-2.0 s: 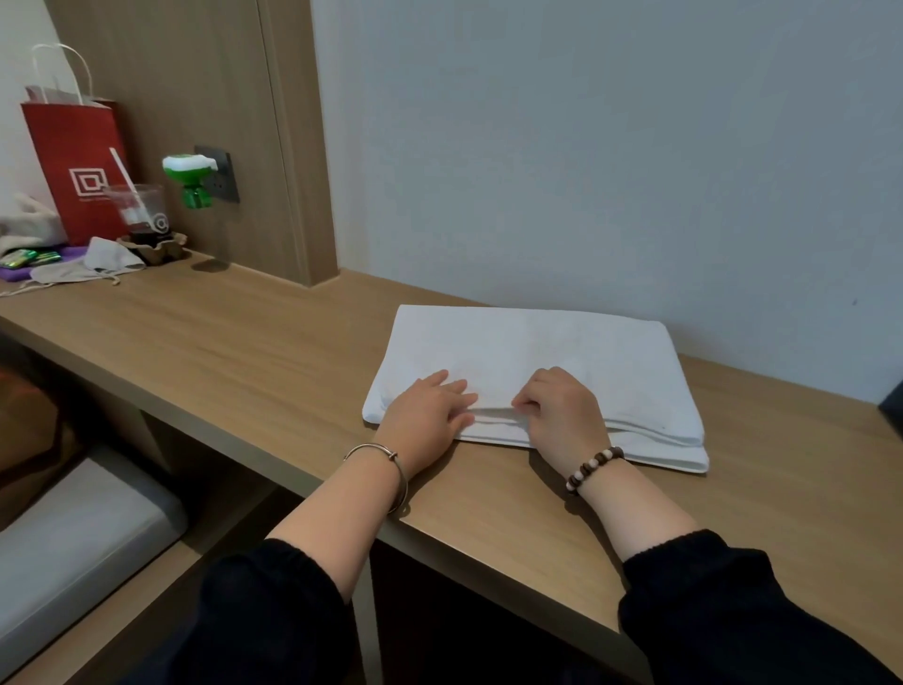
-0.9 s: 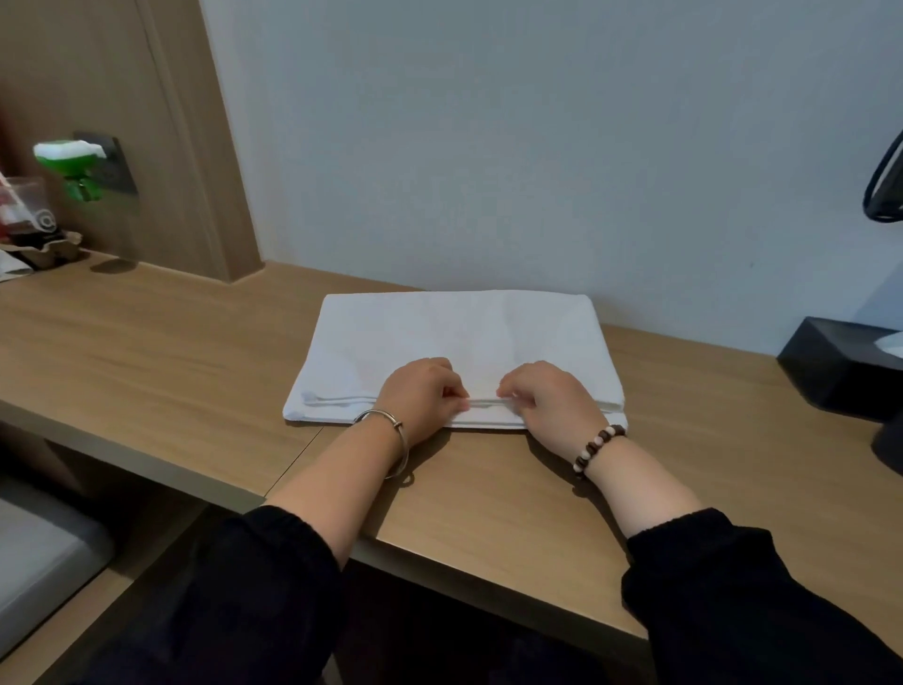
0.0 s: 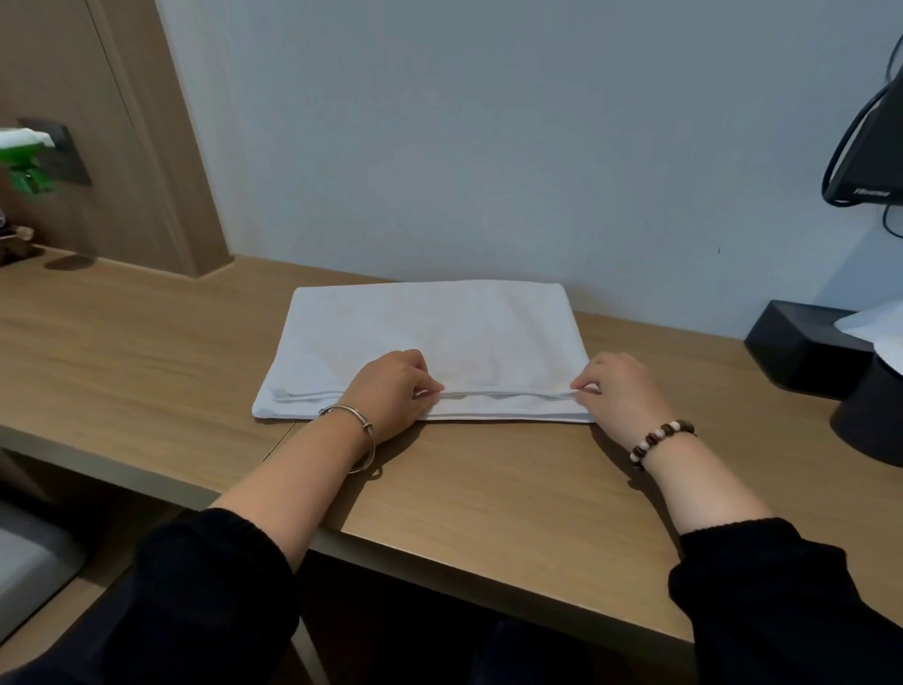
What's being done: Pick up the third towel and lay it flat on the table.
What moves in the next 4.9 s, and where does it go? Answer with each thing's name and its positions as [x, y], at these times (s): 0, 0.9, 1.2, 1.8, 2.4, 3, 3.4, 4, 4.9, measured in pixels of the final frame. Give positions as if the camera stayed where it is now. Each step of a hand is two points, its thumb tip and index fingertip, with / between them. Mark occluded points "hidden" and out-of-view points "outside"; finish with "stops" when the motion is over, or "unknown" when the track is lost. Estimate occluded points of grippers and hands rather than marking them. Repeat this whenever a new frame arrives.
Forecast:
left hand: [439, 385]/[442, 382] [385, 377]/[405, 372] [376, 392]/[389, 394] [377, 348]/[381, 356] [381, 404]/[390, 405] [385, 403]/[393, 404] [370, 399]/[379, 400] [417, 416]/[435, 404] [505, 397]/[500, 404]
right hand: [576, 383]/[570, 381] [584, 363]/[575, 369] [590, 392]/[581, 397] [562, 391]/[566, 392] [587, 358]/[590, 383] [592, 401]/[594, 398] [590, 412]/[593, 407] [590, 408]/[588, 412] [598, 402]/[590, 406]

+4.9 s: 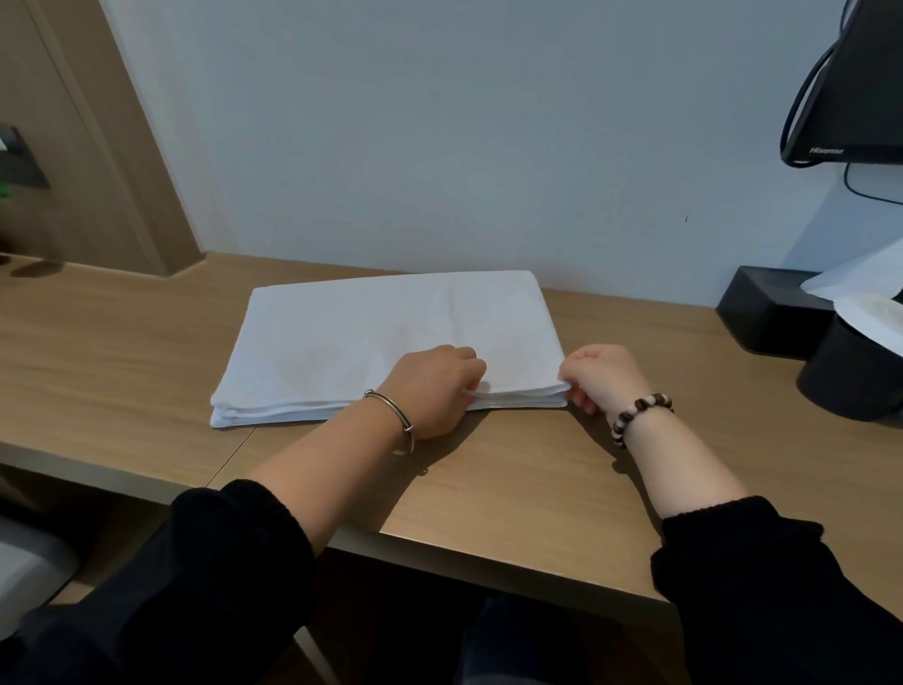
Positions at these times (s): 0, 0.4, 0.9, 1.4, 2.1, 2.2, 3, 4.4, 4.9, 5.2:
white towel: [392, 343] [389, 345] [388, 346] [395, 363] [400, 368] [400, 368] [405, 368] [394, 374] stops
left hand: [474, 376]/[469, 383] [474, 380]/[471, 383] [483, 388]/[472, 392] [465, 371]/[459, 380] [461, 380]/[453, 342] [460, 379]/[453, 341] [257, 440]/[265, 395] [216, 446]/[219, 445] [207, 438]/[217, 442] [204, 454]/[224, 438]
right hand: [567, 376]/[559, 379] [561, 382]/[556, 386] [573, 370]/[562, 375] [514, 380]/[545, 408] [502, 336]/[513, 309] [500, 341]/[515, 313] [288, 416]/[284, 385] [262, 429]/[269, 439] [260, 454]/[259, 415] [307, 424]/[301, 414]

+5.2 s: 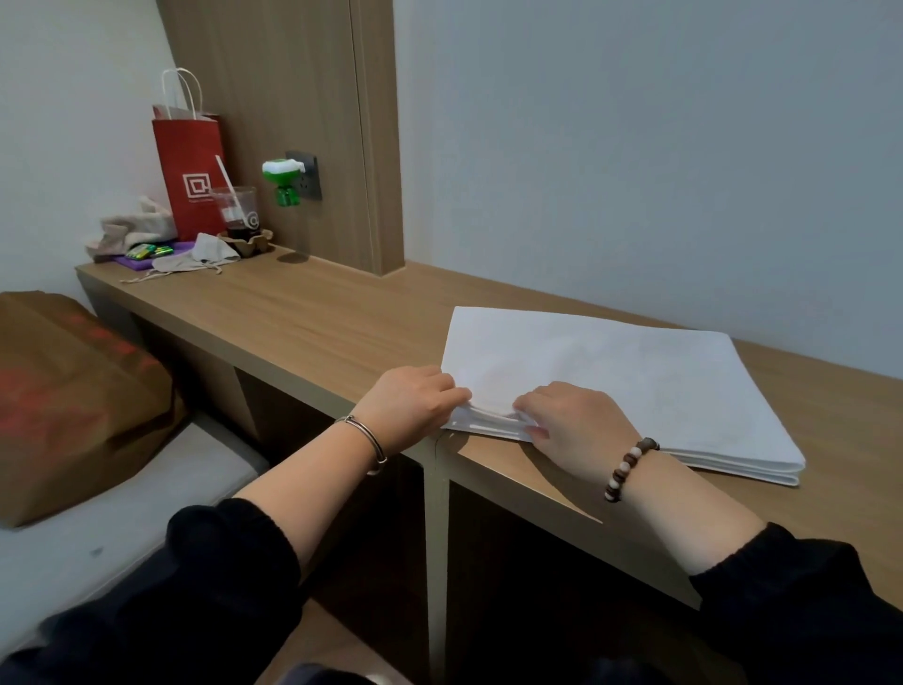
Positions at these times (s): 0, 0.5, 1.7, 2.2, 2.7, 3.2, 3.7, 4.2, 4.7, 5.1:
white towel: [604, 386] [600, 384] [574, 406] [547, 391] [524, 389] [512, 378] [502, 376] [491, 370] [488, 369] [501, 369]
left hand: [432, 416]/[452, 407] [405, 422]/[429, 422] [519, 398]/[514, 367] [474, 358]/[467, 340] [537, 388]/[520, 360] [503, 376]/[498, 351] [499, 361]/[496, 339] [581, 386]/[562, 356] [572, 389]/[556, 358] [564, 395]/[565, 367]
right hand: [522, 410]/[512, 402] [566, 431]/[561, 432] [598, 401]/[584, 373] [584, 391]/[593, 368] [706, 429]/[680, 375] [683, 425]/[687, 427] [622, 440]/[630, 443] [613, 435]/[636, 465] [611, 443]/[626, 454] [594, 456]/[604, 468]

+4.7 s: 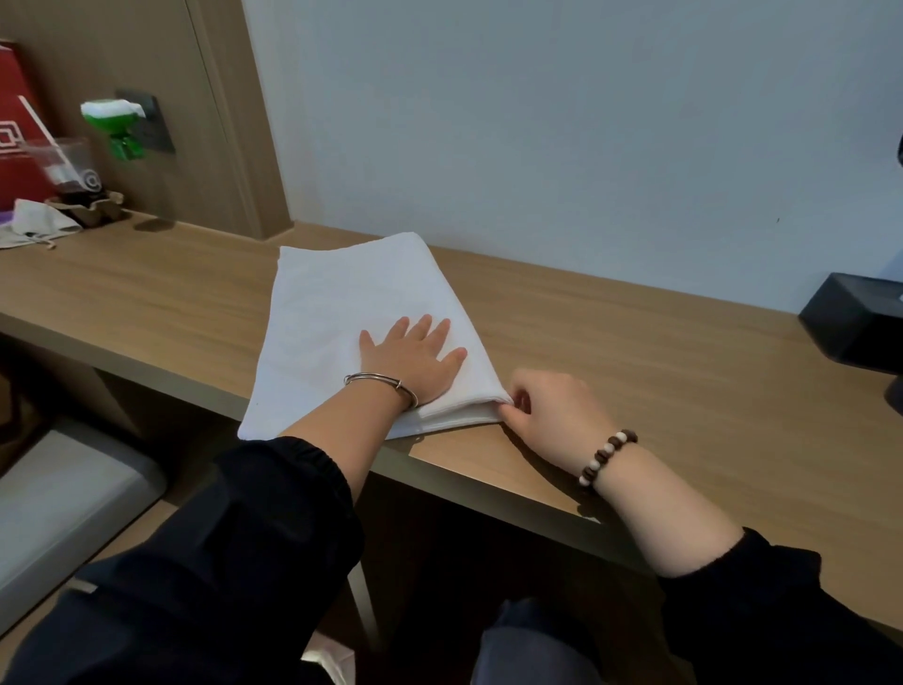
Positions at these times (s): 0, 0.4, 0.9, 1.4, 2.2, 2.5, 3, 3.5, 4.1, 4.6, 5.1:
white towel: [365, 333] [377, 332] [388, 338] [450, 327] [490, 327] [463, 320] [427, 347] [428, 371] [445, 373] [466, 352] [474, 351]
left hand: [459, 345]/[445, 315] [451, 352]/[454, 324] [453, 378]/[457, 339] [426, 361]/[438, 349] [374, 362]/[393, 339] [337, 353]/[346, 334] [398, 354]/[390, 327] [383, 347]/[386, 343] [408, 341]/[400, 309] [458, 352]/[452, 344] [425, 425]/[432, 392]
right hand: [493, 397]/[508, 406] [473, 413]/[482, 424] [494, 356]/[451, 329] [479, 404]/[488, 392] [582, 361]/[561, 347] [604, 354]/[592, 355] [426, 350]/[465, 385] [439, 366]/[492, 385] [456, 341]/[459, 313] [495, 321]/[521, 341] [487, 421]/[489, 361]

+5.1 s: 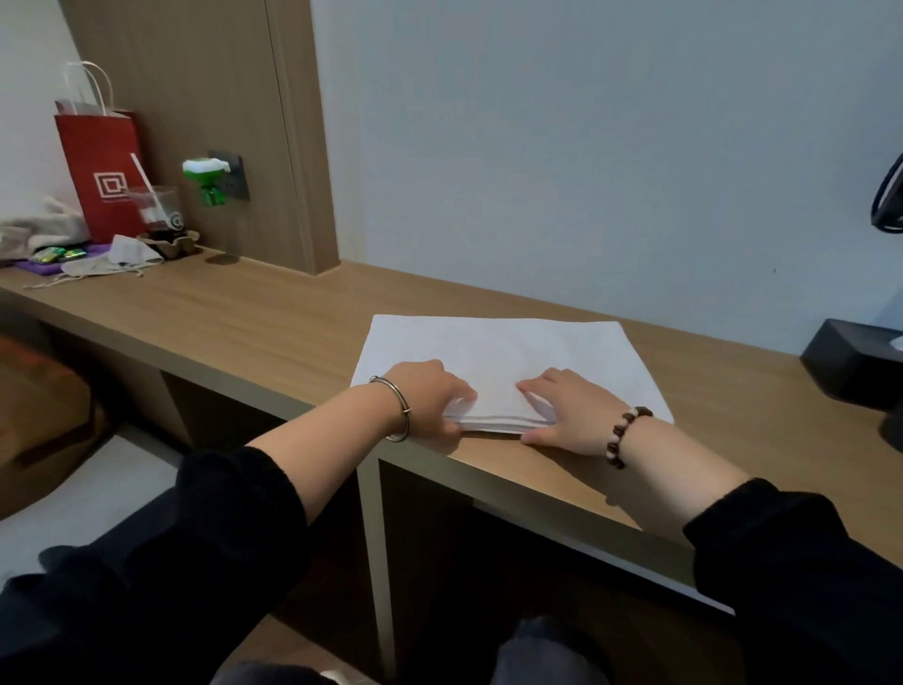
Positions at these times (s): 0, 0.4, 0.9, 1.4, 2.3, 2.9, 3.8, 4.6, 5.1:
white towel: [504, 371] [498, 384] [500, 390] [500, 388] [496, 329] [495, 374] [490, 385] stops
left hand: [462, 431]/[466, 406] [464, 421]/[463, 407] [434, 429]/[432, 416] [483, 411]/[466, 400] [378, 197]/[382, 193] [384, 293]/[392, 297] [379, 325]/[370, 294] [453, 304]/[455, 283] [459, 343]/[464, 315]
right hand: [514, 431]/[515, 382] [514, 404]/[555, 413] [554, 429]/[550, 427] [532, 374]/[551, 379] [611, 197]/[608, 209] [595, 293]/[595, 298] [587, 318]/[592, 321] [516, 314]/[518, 303] [517, 337]/[517, 308]

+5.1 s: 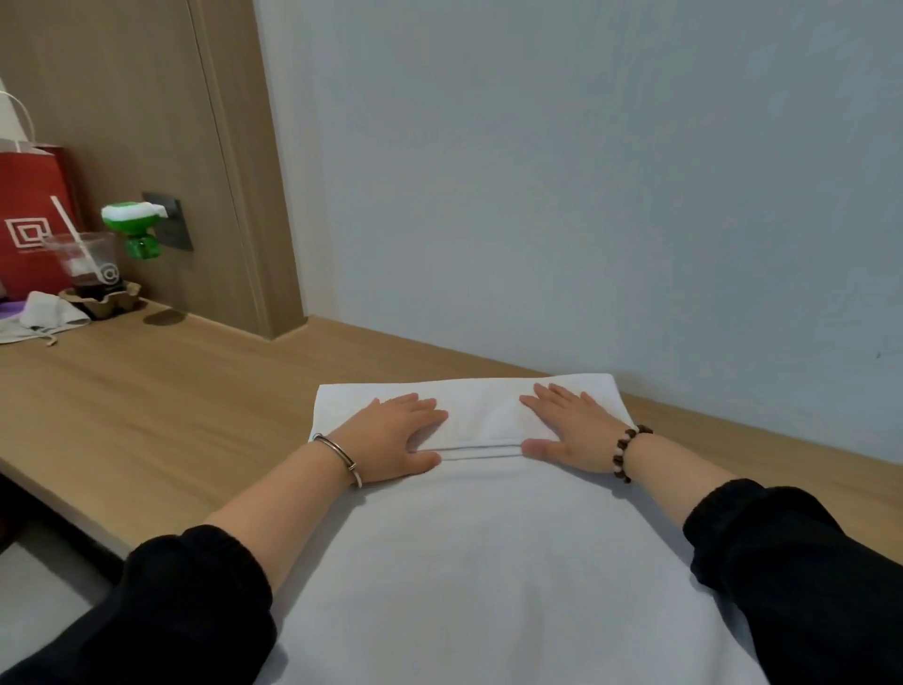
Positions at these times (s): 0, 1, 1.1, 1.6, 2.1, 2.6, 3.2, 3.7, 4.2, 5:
white towel: [487, 516] [493, 527] [494, 527] [486, 521] [487, 525] [480, 506] [492, 432] [477, 439] [469, 449] [464, 471]
left hand: [441, 454]/[450, 408] [410, 447]/[420, 437] [408, 453]/[410, 445] [452, 410]/[443, 381] [387, 408]/[372, 381] [376, 418]/[370, 401] [347, 412]/[363, 395] [341, 461]/[356, 443] [356, 511]/[338, 496] [432, 451]/[419, 414]
right hand: [521, 441]/[521, 395] [581, 440]/[570, 436] [595, 440]/[583, 435] [512, 408]/[514, 383] [585, 405]/[588, 369] [568, 404]/[557, 390] [646, 393]/[619, 383] [627, 470]/[616, 459] [624, 453]/[595, 432] [528, 431]/[532, 405]

